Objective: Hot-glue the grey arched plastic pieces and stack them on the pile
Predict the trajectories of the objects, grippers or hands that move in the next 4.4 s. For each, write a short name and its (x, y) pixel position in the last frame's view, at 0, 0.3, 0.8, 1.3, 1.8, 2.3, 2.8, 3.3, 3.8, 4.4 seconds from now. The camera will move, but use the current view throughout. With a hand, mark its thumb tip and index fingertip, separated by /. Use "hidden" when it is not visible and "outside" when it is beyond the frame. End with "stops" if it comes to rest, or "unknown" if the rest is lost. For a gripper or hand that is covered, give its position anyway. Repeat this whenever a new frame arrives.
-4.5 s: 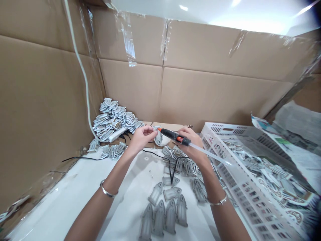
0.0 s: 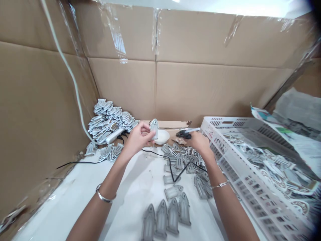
black hot glue gun with orange nozzle: (184, 135) (188, 139) (180, 129) (174, 133) (174, 133) (174, 134) (174, 134) (173, 133) (185, 139) (185, 137)
grey arched plastic piece: (154, 129) (153, 129) (152, 134) (155, 135) (155, 135) (154, 134) (154, 134) (153, 134) (150, 135) hidden
left hand: (157, 131)/(149, 130) (157, 135)/(149, 132) (155, 130)/(152, 135) (157, 131)/(153, 136) (157, 131)/(152, 136) (157, 131)/(153, 136) (156, 131)/(152, 136) (155, 130)/(152, 135) (151, 132)/(149, 131) (110, 142)/(108, 142)
right hand: (185, 137)/(187, 137) (190, 143)/(193, 142) (178, 131)/(180, 132) (174, 137)/(174, 138) (175, 136)/(176, 139) (175, 137)/(175, 139) (175, 137)/(176, 139) (174, 136)/(175, 139) (185, 142)/(188, 141) (186, 143)/(190, 141)

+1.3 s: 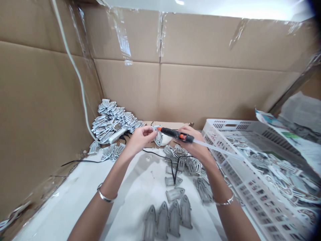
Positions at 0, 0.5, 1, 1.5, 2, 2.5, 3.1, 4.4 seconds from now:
black hot glue gun with orange nozzle: (177, 135) (176, 135) (176, 135) (176, 136) (175, 135) (187, 141) (188, 139) (188, 130)
grey arched plastic piece: (150, 224) (150, 224) (150, 224) (150, 224) (150, 224) (150, 224) (150, 224) (158, 129)
left hand: (159, 132)/(155, 137) (160, 132)/(155, 137) (160, 132)/(155, 137) (159, 132)/(155, 137) (158, 132)/(155, 137) (154, 133)/(152, 132) (112, 142)/(111, 142) (164, 133)/(158, 123)
right hand: (177, 138)/(176, 139) (177, 138)/(179, 140) (178, 139)/(178, 140) (178, 138)/(179, 141) (176, 137)/(177, 140) (187, 144)/(190, 143) (188, 144)/(192, 143) (182, 133)/(182, 132)

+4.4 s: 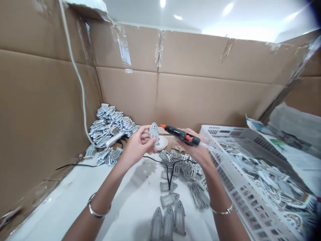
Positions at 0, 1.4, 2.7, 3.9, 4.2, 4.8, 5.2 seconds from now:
black hot glue gun with orange nozzle: (182, 135) (185, 144) (173, 141) (185, 145) (185, 143) (184, 144) (188, 144)
grey arched plastic piece: (154, 134) (151, 135) (151, 139) (138, 138) (112, 147) hidden hidden
grey arched plastic piece: (157, 225) (157, 225) (157, 225) (157, 225) (157, 225) (157, 225) (151, 232)
left hand: (159, 138)/(154, 128) (157, 140)/(150, 138) (155, 137)/(152, 141) (139, 137)/(137, 132) (115, 145)/(114, 142) (162, 213)/(149, 205) outside/(152, 220)
right hand: (176, 138)/(177, 138) (186, 148)/(189, 147) (178, 145)/(175, 145) (188, 150)/(190, 149) (187, 147)/(190, 147) (186, 149)/(189, 148) (190, 149)/(192, 148)

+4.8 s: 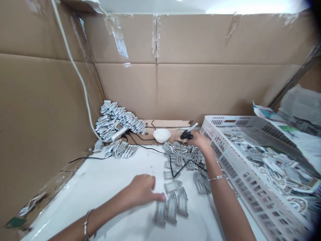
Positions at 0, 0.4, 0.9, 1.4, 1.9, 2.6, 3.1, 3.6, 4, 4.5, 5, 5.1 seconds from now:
black hot glue gun with orange nozzle: (187, 135) (190, 135) (184, 121) (176, 130) (176, 131) (186, 135) (183, 128) (174, 130) (174, 130) (175, 130) (175, 129) (179, 129)
grey arched plastic piece: (160, 210) (156, 213) (154, 133) (155, 125) (155, 125) (155, 124) (154, 127) stops
left hand: (165, 197)/(153, 191) (162, 220)/(157, 203) (160, 133)/(153, 132) (160, 129)/(155, 121) (160, 128)/(156, 122) (157, 128)/(153, 127) (156, 127)/(152, 130) (153, 124)/(148, 130) (155, 125)/(151, 130) stops
right hand: (189, 140)/(192, 139) (192, 139)/(195, 138) (182, 124)/(186, 130) (177, 133)/(178, 135) (177, 132)/(179, 136) (188, 140)/(191, 139) (181, 130)/(185, 133) (174, 133)/(173, 134) (176, 133)/(174, 134) (176, 132)/(177, 136) (176, 132)/(176, 135) (177, 131)/(177, 133)

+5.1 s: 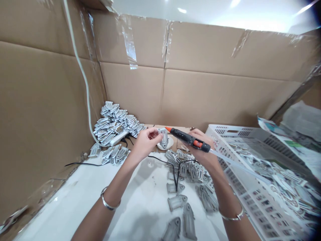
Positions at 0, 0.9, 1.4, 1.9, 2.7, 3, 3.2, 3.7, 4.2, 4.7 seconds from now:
black hot glue gun with orange nozzle: (189, 139) (192, 146) (192, 144) (191, 143) (193, 137) (195, 132) (187, 137) (182, 140) (188, 134) (193, 145)
grey arched plastic piece: (163, 138) (168, 139) (126, 143) hidden hidden hidden hidden hidden hidden hidden
grey arched plastic piece: (172, 230) (172, 230) (172, 230) (172, 230) (173, 186) (168, 136) (166, 133) (164, 133) stops
left hand: (165, 135)/(160, 139) (169, 137)/(167, 137) (130, 142)/(125, 137) (135, 156)/(130, 158) (177, 184)/(167, 182) (173, 137)/(165, 132) (171, 137)/(164, 130) (168, 136)/(164, 130) (166, 136)/(160, 131) (165, 139)/(158, 135)
right hand: (187, 142)/(187, 144) (194, 150)/(197, 150) (194, 150)/(197, 148) (193, 150)/(194, 146) (195, 142)/(195, 142) (192, 135)/(194, 139) (188, 141)/(187, 143) (187, 143)/(186, 145) (189, 137)/(189, 141) (195, 149)/(198, 149)

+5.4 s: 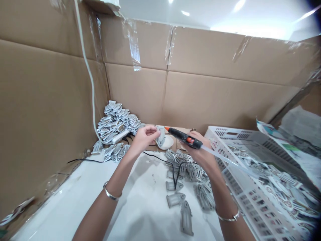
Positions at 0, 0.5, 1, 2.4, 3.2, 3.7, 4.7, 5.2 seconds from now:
black hot glue gun with orange nozzle: (185, 137) (181, 139) (180, 139) (181, 138) (194, 134) (195, 133) (196, 146) (194, 141)
grey arched plastic piece: (160, 136) (162, 137) (162, 137) (162, 137) (162, 137) (118, 140) hidden hidden
grey arched plastic piece: (176, 199) (176, 199) (176, 199) (176, 199) (176, 199) (176, 199) (176, 199) (180, 205)
left hand: (162, 132)/(160, 133) (164, 133)/(161, 134) (164, 133)/(161, 134) (165, 133)/(162, 133) (164, 133)/(162, 134) (122, 138)/(117, 139) (173, 206)/(167, 200) (178, 212)/(176, 203)
right hand: (182, 141)/(185, 144) (181, 143)/(182, 146) (182, 144)/(184, 147) (183, 143)/(185, 146) (189, 135)/(192, 140) (189, 134)/(194, 140) (199, 151)/(200, 149) (195, 147)/(196, 145)

